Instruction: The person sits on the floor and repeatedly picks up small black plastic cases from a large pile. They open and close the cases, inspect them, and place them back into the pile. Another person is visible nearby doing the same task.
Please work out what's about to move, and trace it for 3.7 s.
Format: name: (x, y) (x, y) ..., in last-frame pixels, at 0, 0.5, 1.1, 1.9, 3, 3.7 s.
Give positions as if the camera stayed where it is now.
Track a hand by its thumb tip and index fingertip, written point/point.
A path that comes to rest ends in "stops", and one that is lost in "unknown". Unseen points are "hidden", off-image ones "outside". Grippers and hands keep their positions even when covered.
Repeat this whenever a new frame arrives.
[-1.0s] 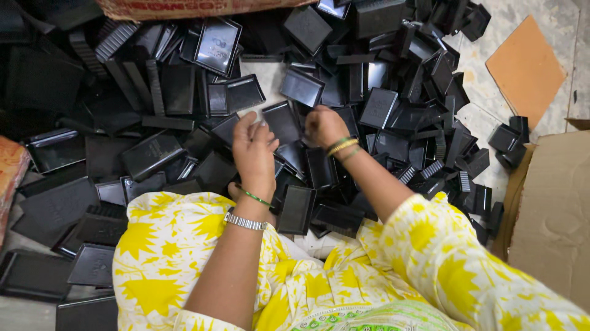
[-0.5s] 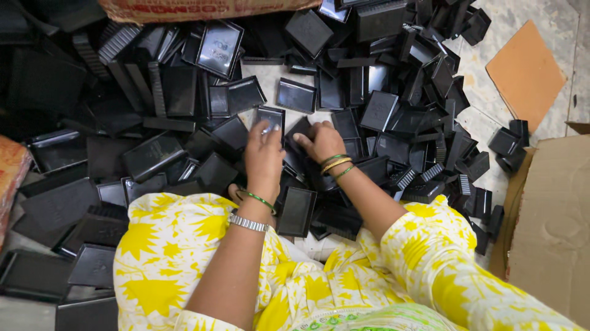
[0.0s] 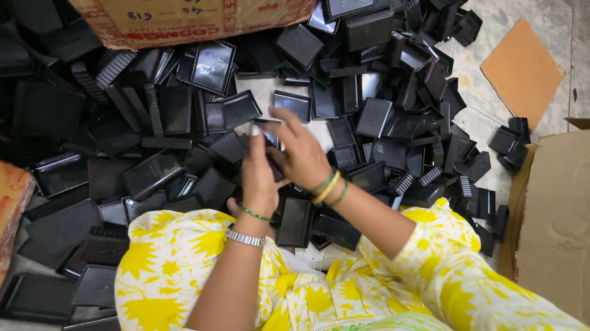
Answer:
black plastic case half with ribbed edge: (291, 105) (290, 114) (307, 140) hidden hidden hidden
black plastic case half: (274, 158) (272, 151) (298, 146) hidden hidden hidden
black plastic case half: hidden hidden hidden (242, 115) (255, 153) (275, 152)
black plastic case half: (324, 99) (324, 99) (324, 99) (324, 99) (307, 122) (301, 142)
left hand: (254, 134)/(271, 138) (251, 133)/(252, 123) (305, 146)/(288, 115) (231, 125)/(249, 117) (242, 132)/(248, 133) (271, 136)/(267, 123)
right hand: (279, 148)/(274, 130) (312, 123)/(317, 111) (322, 153)/(311, 136) outside (286, 139)/(281, 144) (325, 141)/(313, 127)

